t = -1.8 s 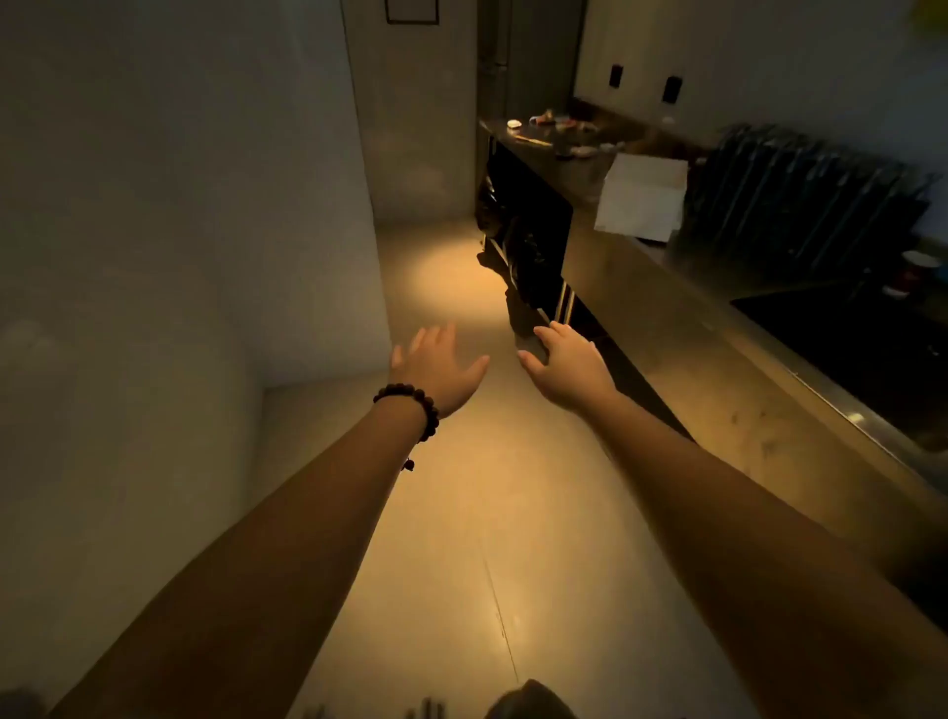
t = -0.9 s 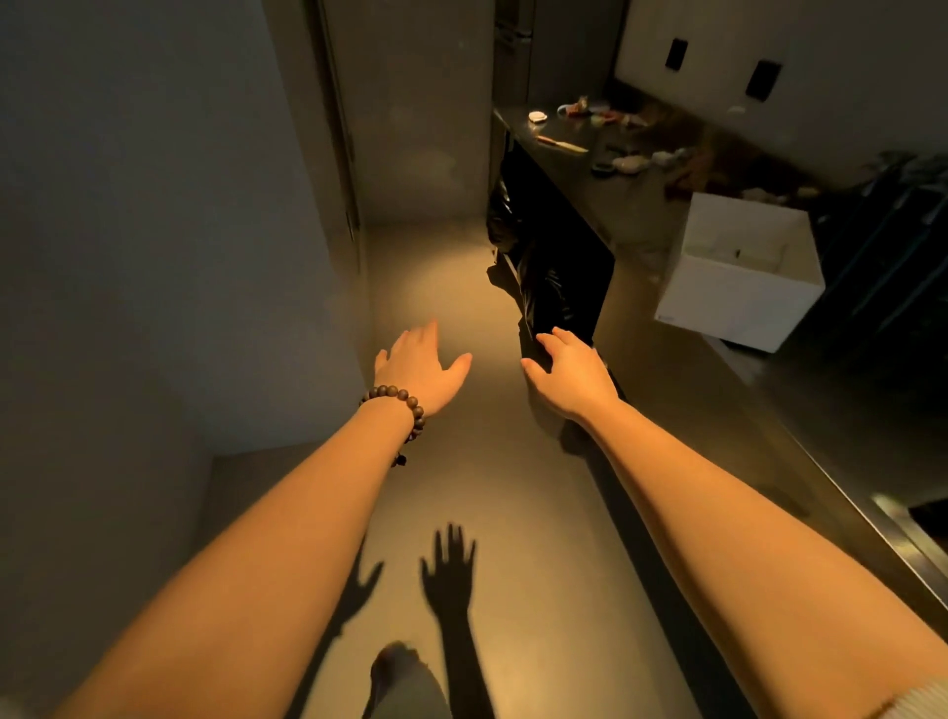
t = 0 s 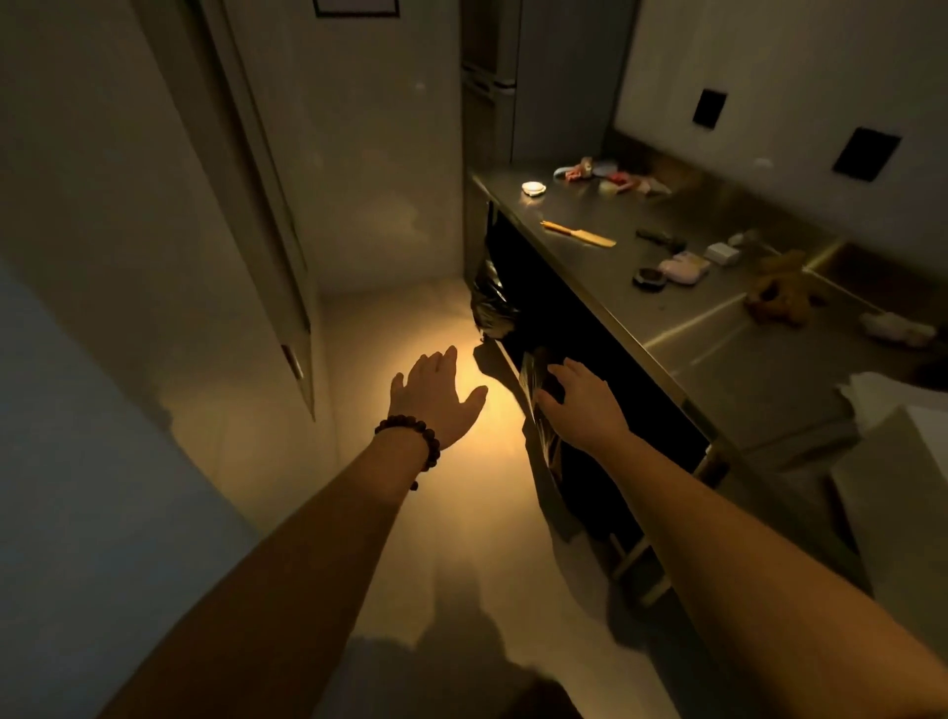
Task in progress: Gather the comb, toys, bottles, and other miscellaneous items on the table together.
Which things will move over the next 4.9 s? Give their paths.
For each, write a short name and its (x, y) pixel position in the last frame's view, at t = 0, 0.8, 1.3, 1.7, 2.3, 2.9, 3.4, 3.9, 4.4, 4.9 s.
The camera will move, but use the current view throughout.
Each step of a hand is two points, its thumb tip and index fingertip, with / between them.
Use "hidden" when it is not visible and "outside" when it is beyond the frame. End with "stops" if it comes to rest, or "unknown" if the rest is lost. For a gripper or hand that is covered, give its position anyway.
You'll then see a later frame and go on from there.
round pink compact: (533, 188) (533, 188) (533, 188) (533, 188) (533, 188) (539, 193) (576, 207) (610, 194) (667, 226) (745, 323)
yellow comb with orange handle: (579, 234) (579, 234) (579, 234) (579, 234) (579, 234) (579, 234) (572, 236) (609, 226) (702, 248) (795, 343)
left hand: (478, 382)/(450, 344) (550, 201)/(541, 183) (613, 178)/(616, 163) (607, 169)/(617, 157) (597, 174)/(607, 164) (540, 198)/(541, 187) (574, 207)/(584, 196) (603, 192)/(618, 180) (651, 218)/(676, 207) (732, 309)/(765, 295)
right hand: (535, 388)/(551, 365) (587, 214)/(595, 212) (636, 196)/(651, 193) (622, 187)/(640, 186) (609, 188)/(627, 187) (571, 188)/(585, 184) (553, 226)/(567, 226) (603, 213)/(610, 214) (685, 230)/(697, 232) (782, 325)/(788, 334)

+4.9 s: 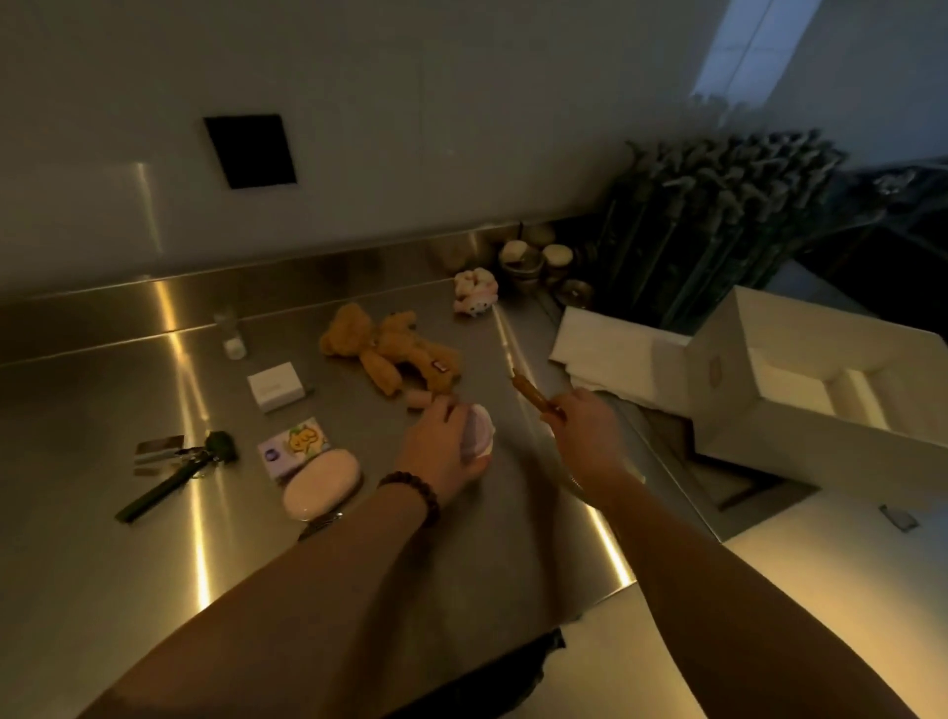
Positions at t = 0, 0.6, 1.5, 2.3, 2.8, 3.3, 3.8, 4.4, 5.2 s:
yellow comb with orange handle: (539, 400) (526, 424) hidden (538, 429) stops
white charger block: (275, 385) (275, 385) (291, 379) (525, 390) (536, 387) (514, 383) stops
brown teddy bear: (393, 348) (393, 348) (383, 348) (598, 417) (581, 398) hidden hidden (593, 412) (593, 412)
pale pink scrunchie: (474, 291) (474, 291) (474, 291) (474, 291) (474, 291) (473, 288) (436, 314) (429, 369) (601, 415)
purple cartoon tissue pack: (293, 448) (293, 448) (293, 448) (293, 448) (293, 448) (293, 448) (293, 448) (306, 442) (552, 458)
left hand: (494, 452)/(471, 398) (493, 450)/(463, 392) (308, 386)/(284, 368) (536, 411)/(526, 371) (543, 405)/(538, 368) (469, 360)/(447, 316) (365, 395)/(333, 342) (310, 458)/(293, 423) (545, 481)/(545, 430)
right hand: (545, 411)/(549, 408) (530, 429)/(536, 428) (397, 359)/(390, 323) (614, 435)/(621, 405) (578, 399)/(593, 369) (471, 310)/(479, 280) (435, 326)/(430, 318) (432, 382)/(426, 358) (598, 455)/(612, 411)

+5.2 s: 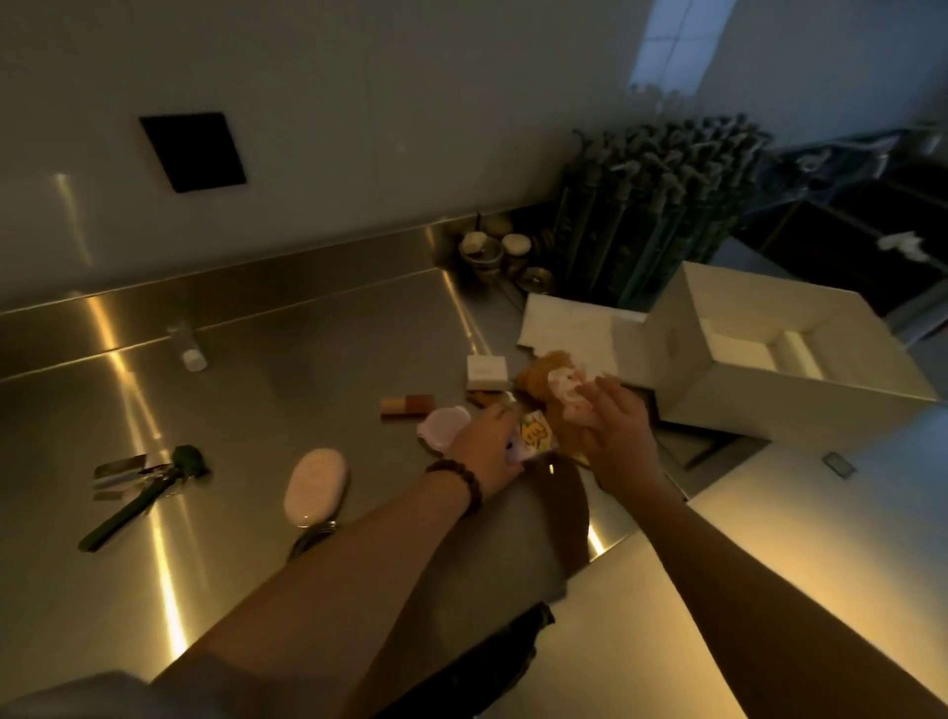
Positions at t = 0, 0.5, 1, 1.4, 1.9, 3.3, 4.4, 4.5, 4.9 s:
pale pink scrunchie: (572, 393) (579, 403) (583, 426) stops
purple cartoon tissue pack: (530, 436) (522, 459) stops
pink oval case: (315, 486) (315, 486) (324, 469) (335, 464) (478, 390) (473, 398) stops
round black tin: (313, 540) (318, 548) (324, 557) (349, 545) (516, 410) (527, 405) stops
keys with green strap: (145, 486) (145, 486) (145, 486) (145, 486) (145, 486) (178, 478) (198, 421) (239, 405) (430, 358)
small clear bottle with white cap: (188, 348) (188, 348) (188, 348) (188, 348) (188, 348) (188, 348) (232, 360) (272, 353) (517, 326)
left hand: (525, 460)/(520, 412) (487, 439)/(471, 392) (342, 480)/(304, 447) (347, 485)/(326, 441) (484, 414)/(469, 363) (182, 492)/(125, 446) (175, 406)/(182, 405) (219, 390)/(224, 391) (421, 340)/(426, 341)
right hand: (573, 429)/(582, 386) (522, 448)/(545, 389) (300, 595)/(302, 509) (332, 576)/(336, 519) (502, 421)/(518, 390) (220, 467)/(217, 415) (239, 364)/(237, 350) (283, 357)/(278, 344) (517, 328)/(523, 309)

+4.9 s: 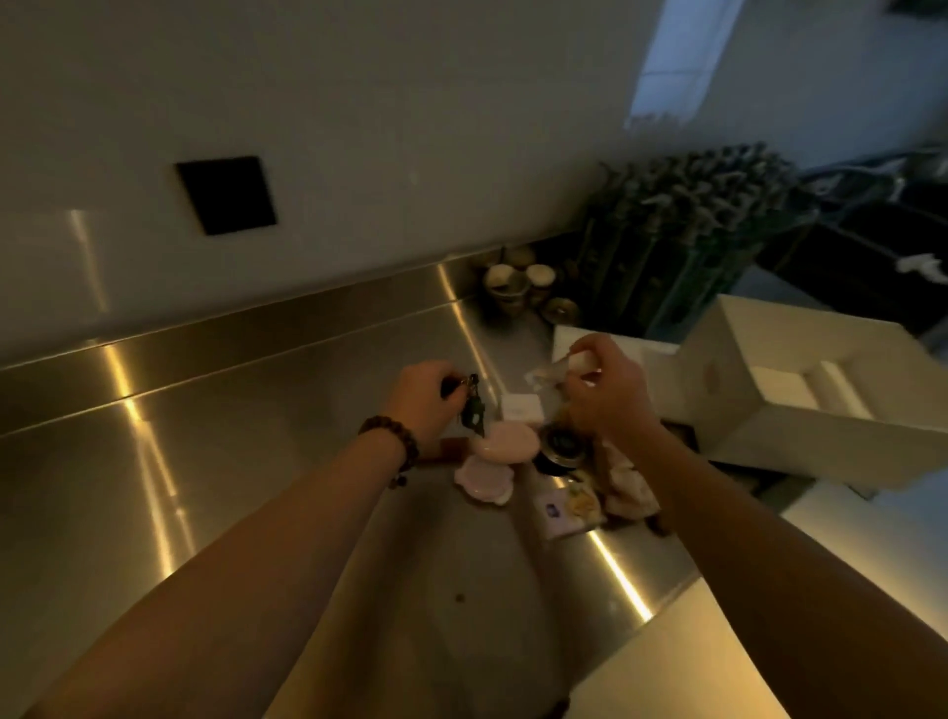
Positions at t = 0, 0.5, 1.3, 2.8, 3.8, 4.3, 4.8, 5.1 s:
keys with green strap: (468, 402) (550, 450) (528, 463) hidden hidden hidden hidden hidden
small clear bottle with white cap: (563, 371) (611, 418) (564, 377) hidden hidden hidden hidden (558, 377)
slim pink tube: outside outside outside outside outside outside outside (197, 651)
left hand: (463, 385)/(467, 387) (552, 445)/(558, 439) (525, 469)/(495, 409) outside outside outside outside (19, 709)/outside
right hand: (564, 373)/(570, 353) (611, 418)/(613, 396) (561, 383)/(558, 344) outside outside outside outside (168, 701)/(203, 641)

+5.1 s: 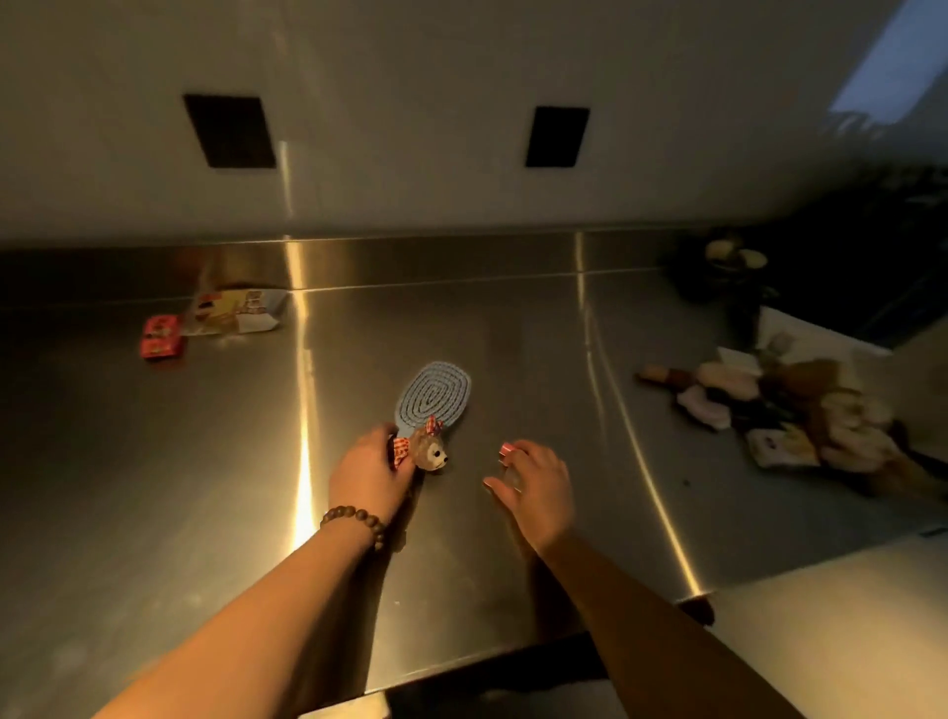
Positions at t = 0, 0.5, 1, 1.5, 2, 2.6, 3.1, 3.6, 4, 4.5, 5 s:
blue hairbrush: (431, 402) (641, 421) (664, 419) (666, 404) (677, 400) (668, 410) stops
small plush toy in red checked dress: (422, 449) (653, 470) (709, 482) (743, 453) (747, 466) stops
slim pink tube: (507, 451) (709, 457) (746, 449) (757, 453) (767, 457) stops
small red packet: (160, 336) (160, 336) (160, 336) (160, 336) (160, 336) (160, 336) (160, 336) (184, 328) (193, 361) (283, 428) (465, 443)
yellow and white snack bag: (235, 310) (235, 310) (235, 310) (235, 310) (235, 310) (235, 310) (235, 310) (238, 307) (257, 330) (365, 410) (544, 461)
left hand: (418, 442)/(398, 426) (642, 469)/(621, 447) (719, 503)/(670, 437) (758, 466)/(696, 426) (667, 453)/(615, 414) (328, 456)/(274, 431) (179, 380)/(130, 349) (216, 327)/(170, 296) (200, 357)/(182, 328) (277, 433)/(282, 400) (473, 453)/(473, 409)
right hand: (487, 475)/(501, 450) (701, 485)/(709, 457) (727, 494)/(714, 454) (761, 479)/(753, 438) (704, 459)/(696, 417) (381, 443)/(374, 405) (239, 382)/(254, 338) (216, 335)/(208, 290) (228, 355)/(223, 316) (320, 433)/(344, 404) (533, 493)/(545, 443)

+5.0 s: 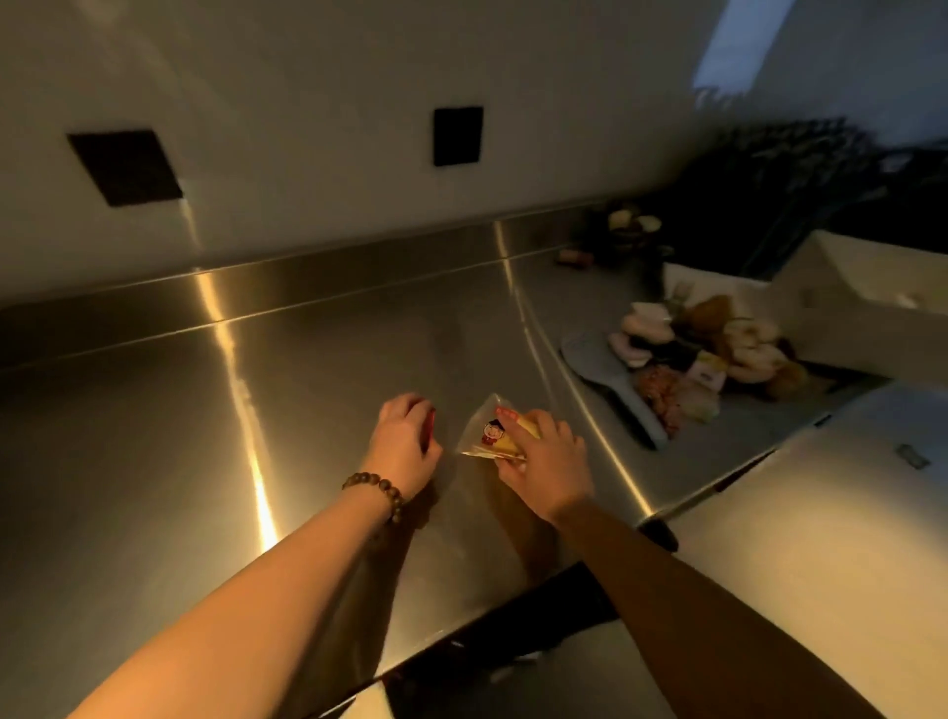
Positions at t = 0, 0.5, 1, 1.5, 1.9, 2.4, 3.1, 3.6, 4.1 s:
blue hairbrush: (607, 377) (607, 377) (607, 377) (607, 377) (607, 377) (607, 377) (607, 377) (612, 350) (623, 332)
small red packet: (428, 428) (663, 397) (662, 319) (662, 328) (653, 355) stops
yellow and white snack bag: (504, 431) (736, 399) (711, 318) (706, 322) (723, 336) stops
brown lip gloss with pink cap: (573, 258) (573, 258) (573, 258) (573, 258) (573, 258) (568, 270) (596, 296) (609, 311) (619, 309)
left hand: (437, 434)/(429, 395) (677, 408)/(662, 375) (681, 324)/(659, 301) (689, 319)/(659, 299) (637, 296)/(603, 276) (580, 318)/(544, 303) (616, 330)/(563, 314) (652, 351)/(577, 328) (649, 331)/(582, 315)
right hand: (498, 459)/(501, 412) (760, 426)/(762, 376) (724, 326)/(726, 287) (713, 317)/(694, 297) (667, 258)/(650, 235) (578, 269)/(566, 265) (603, 312)/(600, 301) (614, 325)/(607, 316) (627, 315)/(601, 285)

